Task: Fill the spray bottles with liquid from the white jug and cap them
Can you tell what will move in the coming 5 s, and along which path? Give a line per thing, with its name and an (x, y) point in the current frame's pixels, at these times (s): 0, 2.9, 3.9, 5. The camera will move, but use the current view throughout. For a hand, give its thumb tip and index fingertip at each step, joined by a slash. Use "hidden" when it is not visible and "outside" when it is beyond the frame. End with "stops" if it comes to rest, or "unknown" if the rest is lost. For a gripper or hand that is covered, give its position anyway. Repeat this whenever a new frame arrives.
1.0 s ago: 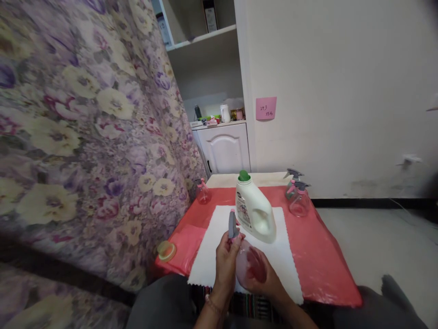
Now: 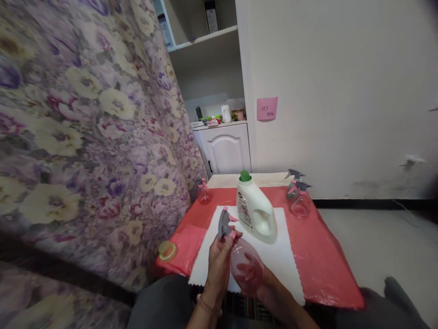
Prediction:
clear pink spray bottle body: (246, 265) (254, 255) (255, 251) (224, 234)
gray and pink trigger spray head: (224, 225) (205, 223) (203, 226) (201, 227)
left hand: (231, 236)/(234, 231) (207, 226)/(204, 224) (205, 235)/(212, 236) (220, 244)/(220, 222)
right hand: (264, 276)/(247, 255) (255, 272)/(259, 248) (258, 272)/(263, 249) (257, 236)/(264, 224)

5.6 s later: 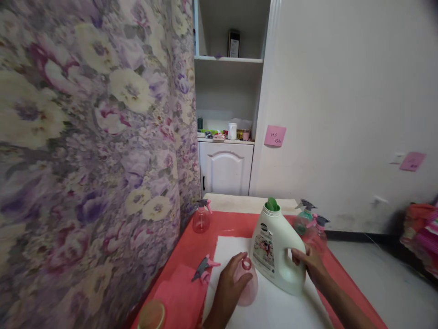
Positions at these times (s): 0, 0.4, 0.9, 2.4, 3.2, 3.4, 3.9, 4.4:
clear pink spray bottle body: (246, 282) (244, 284) (245, 292) (245, 300) stops
white jug with green spout: (277, 249) (285, 240) (324, 288) hidden (333, 287) stops
left hand: (248, 276)/(248, 255) (247, 270)/(249, 257) (249, 275)/(252, 266) (254, 281)/(258, 270) stops
right hand: (290, 249)/(297, 260) (298, 231)/(306, 249) (322, 270)/(327, 276) unknown

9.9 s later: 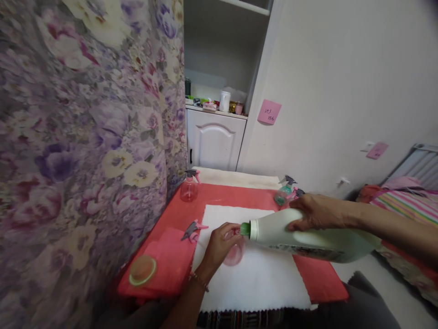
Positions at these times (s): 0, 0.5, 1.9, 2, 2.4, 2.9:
white jug with green spout: (306, 234) (306, 233) (306, 235) (306, 235) (305, 242) (295, 229)
right hand: (291, 228)/(300, 222) (291, 228)/(299, 222) (291, 229)/(299, 223) (291, 229)/(299, 224) (293, 233)/(300, 230) (295, 212)/(301, 219)

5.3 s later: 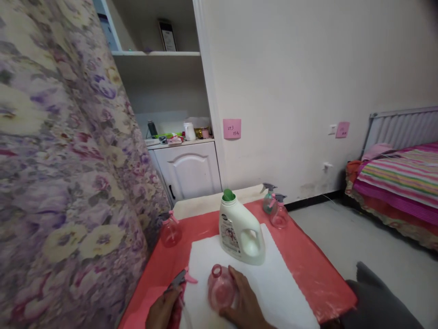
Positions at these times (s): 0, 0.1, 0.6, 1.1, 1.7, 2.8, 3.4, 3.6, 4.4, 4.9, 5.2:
clear pink spray bottle body: (222, 288) (223, 289) (222, 293) (222, 292) (223, 293) (224, 293) (220, 296) (220, 296) (222, 292) stops
gray and pink trigger spray head: (181, 280) (180, 279) (151, 266) (172, 267) (213, 260) stops
left hand: (183, 286)/(181, 301) (182, 285)/(182, 295) (167, 272)/(164, 266) (186, 274)/(183, 265) (220, 273)/(215, 268) (218, 276)/(218, 267) (218, 276)/(220, 266) (217, 280)/(217, 264) (218, 275)/(220, 268) stops
right hand: (227, 315)/(230, 268) (228, 315)/(231, 269) (228, 315)/(230, 272) (227, 315)/(230, 273) (227, 314)/(230, 272) (227, 314)/(231, 272) (216, 274)/(211, 265) (215, 275)/(211, 267) (220, 289)/(219, 269) (222, 294)/(221, 270) (222, 294)/(220, 270)

